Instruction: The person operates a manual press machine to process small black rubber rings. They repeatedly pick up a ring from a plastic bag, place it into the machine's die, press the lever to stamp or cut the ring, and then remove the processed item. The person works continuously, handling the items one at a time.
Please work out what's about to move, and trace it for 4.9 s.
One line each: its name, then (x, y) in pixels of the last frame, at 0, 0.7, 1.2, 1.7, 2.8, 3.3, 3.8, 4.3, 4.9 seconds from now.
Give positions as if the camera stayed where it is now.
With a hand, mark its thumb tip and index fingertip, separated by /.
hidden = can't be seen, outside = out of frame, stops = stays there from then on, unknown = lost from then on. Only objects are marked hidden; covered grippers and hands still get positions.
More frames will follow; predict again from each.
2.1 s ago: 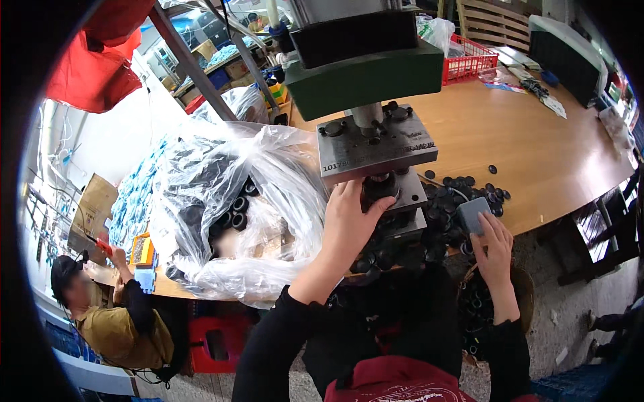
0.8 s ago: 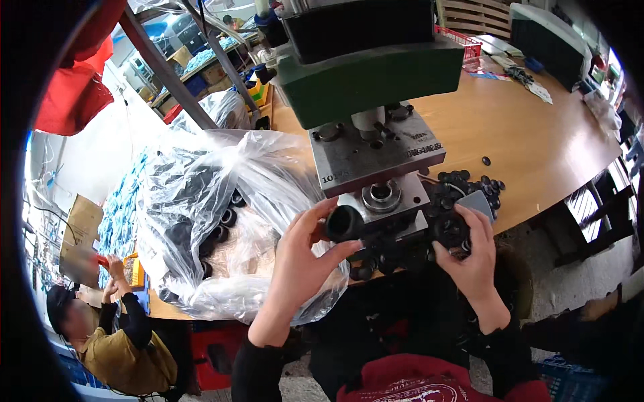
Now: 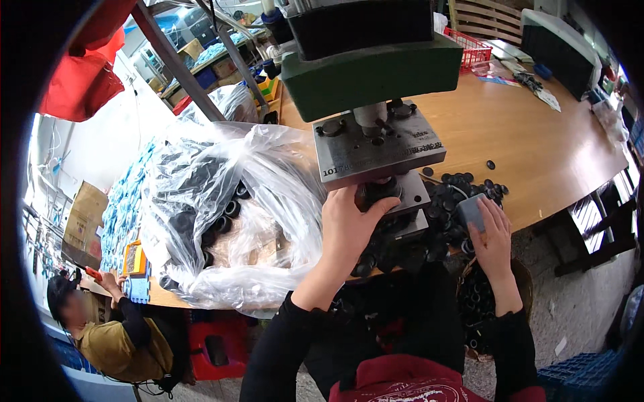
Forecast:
black rubber ring: (378, 191) (388, 200) (390, 192) (494, 280) hidden hidden hidden hidden hidden
black rubber ring: hidden hidden (271, 218) (372, 193) (388, 200) (388, 186) (488, 265) hidden hidden
black rubber ring: hidden hidden hidden hidden hidden (276, 240) (370, 190) (373, 186) (394, 201)
left hand: (392, 202)/(367, 179) (237, 210)/(225, 205) (278, 231)/(261, 202) (382, 207)/(366, 183) (231, 232)/(226, 212) (282, 257)/(271, 217) (381, 209)/(359, 181) (387, 200)/(362, 175) (248, 197)/(244, 188)
right hand: (473, 223)/(482, 200) (460, 235)/(466, 209) (373, 198)/(393, 169) (485, 286)/(503, 265) (464, 229)/(468, 209) (366, 196)/(390, 167) (478, 273)/(495, 252) (476, 233)/(487, 212) (471, 239)/(475, 220)

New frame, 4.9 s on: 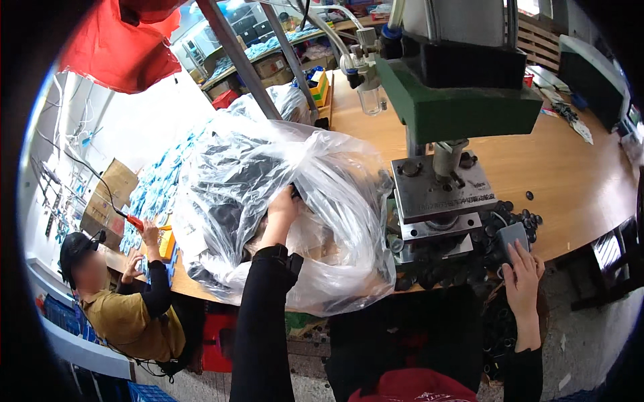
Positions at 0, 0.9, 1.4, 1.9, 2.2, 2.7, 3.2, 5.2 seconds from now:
black rubber ring: hidden (401, 223) (425, 209) (426, 211) (430, 210) (445, 213) (445, 213) hidden
black rubber ring: hidden hidden hidden hidden hidden hidden (295, 215) (428, 215)
left hand: (293, 200)/(290, 189) (413, 243)/(401, 206) (438, 218)/(426, 193) (442, 220)/(427, 196) (445, 216)/(434, 198) (310, 219)/(303, 211) (305, 224)/(289, 206) (303, 191)/(291, 175)
right hand: (507, 264)/(513, 246) (453, 243)/(473, 215) (521, 308)/(539, 290) (505, 243)/(513, 224) (511, 244)/(518, 228) (512, 246)/(517, 227) (461, 231)/(476, 204) (514, 256)/(521, 236)

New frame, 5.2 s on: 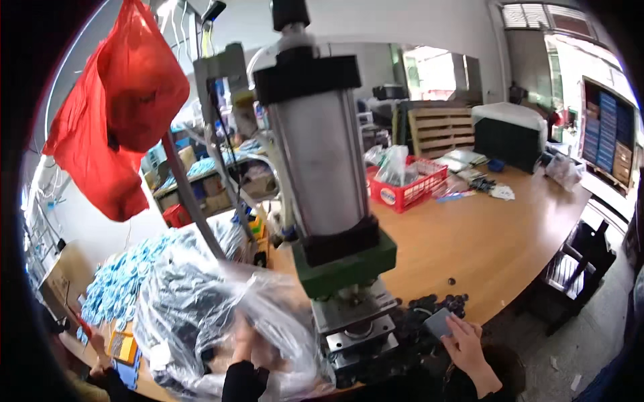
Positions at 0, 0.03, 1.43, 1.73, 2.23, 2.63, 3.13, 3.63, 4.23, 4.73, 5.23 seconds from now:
black rubber ring: (357, 328) (357, 328) (376, 317) hidden hidden hidden hidden hidden hidden hidden hidden
black rubber ring: hidden hidden hidden hidden (343, 363) (333, 351) (355, 329) (357, 323) (358, 327) stops
left hand: (255, 315)/(243, 301) (256, 314)/(244, 301) (311, 384)/(310, 364) (322, 373)/(327, 358) (325, 363)/(328, 340) (332, 345)/(321, 331) (362, 339)/(341, 322) (368, 329)/(355, 315) (369, 325)/(355, 315) (366, 338)/(342, 317) (247, 329)/(235, 319)
right hand: (445, 337)/(448, 319) (446, 337)/(450, 319) (362, 324)/(377, 304) (422, 352)/(437, 331) (469, 379)/(481, 359) (458, 375)/(462, 362) (459, 372)/(461, 361) (450, 346)/(451, 333) (440, 344)/(441, 332) (436, 332)/(445, 315) (435, 335)/(441, 318)

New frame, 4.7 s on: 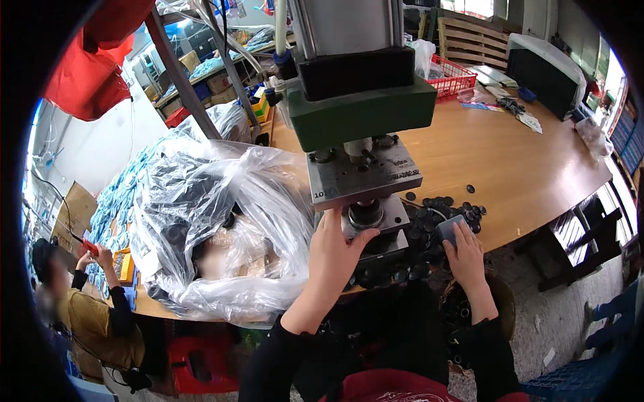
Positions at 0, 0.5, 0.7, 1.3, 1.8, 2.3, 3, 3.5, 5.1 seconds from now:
black rubber ring: (364, 212) (367, 218) (367, 218) (371, 207) (378, 211) hidden hidden hidden hidden
black rubber ring: hidden hidden hidden (328, 241) (328, 228) (356, 213) (370, 211) stops
left hand: (373, 232)/(348, 201) (242, 220)/(230, 210) (235, 220)/(224, 219) (332, 258)/(319, 219) (336, 243)/(320, 213) (370, 222)/(357, 197) (328, 243)/(316, 229) (213, 250)/(202, 240) (187, 249)/(186, 248)
right hand: (447, 242)/(458, 225) (447, 245)/(455, 227) (430, 251)/(436, 228) (359, 216)/(373, 196) (374, 230)/(391, 200) (481, 309)/(499, 291) (450, 238)/(456, 229) (448, 248)/(451, 232) (281, 304)/(271, 293)

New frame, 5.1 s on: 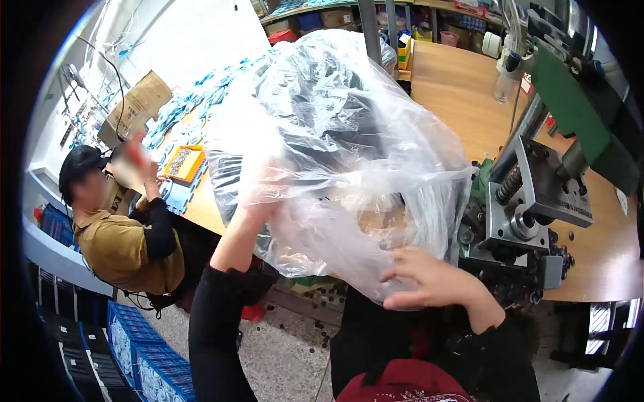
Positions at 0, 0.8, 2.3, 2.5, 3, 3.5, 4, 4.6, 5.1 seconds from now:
black rubber ring: hidden hidden hidden hidden hidden hidden hidden (339, 232) (509, 243)
large clear plastic bag of rings: (340, 166) (335, 168) (337, 180) (326, 181) (331, 173) (324, 163) (327, 169) (333, 163) (366, 170)
left hand: (293, 171)/(290, 169) (241, 236)/(204, 218) (375, 258)/(385, 242) (380, 259)/(387, 243) (322, 153)/(328, 125) (346, 122)/(349, 104) (375, 191)/(368, 166) (319, 210)/(342, 204) (503, 266)/(494, 218)
right hand: (396, 276)/(387, 259) (454, 150)/(458, 131) (440, 188)/(444, 175) (420, 238)/(416, 203) (419, 160)/(415, 147) (421, 176)/(436, 171) (412, 187)/(431, 171) (413, 214)/(426, 196) (490, 327)/(490, 316)

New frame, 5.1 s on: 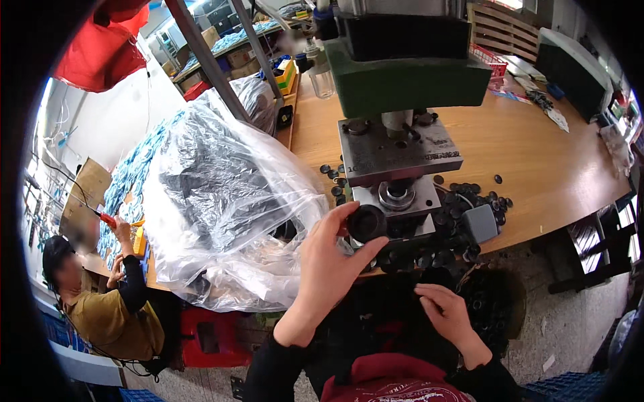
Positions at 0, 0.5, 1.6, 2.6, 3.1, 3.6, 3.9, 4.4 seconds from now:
black rubber ring: (366, 223) (366, 208) (389, 192) (395, 194) (395, 194) (402, 195) (491, 285) hidden
black rubber ring: hidden hidden hidden hidden (269, 228) (344, 214) (381, 198) (388, 195)
left hand: (375, 246)/(349, 205) (374, 223)/(351, 192) (404, 202)/(386, 176) (290, 245)/(284, 241) (272, 237)/(263, 216) (351, 235)/(334, 198) (394, 206)/(379, 185) (402, 200)/(388, 179)
right hand: (421, 303)/(417, 293) (395, 214)/(416, 182) (490, 258)/(499, 238) (470, 234)/(479, 218) (451, 235)/(460, 216) (393, 213)/(415, 184) (482, 291)/(501, 273) (483, 236)/(493, 213)

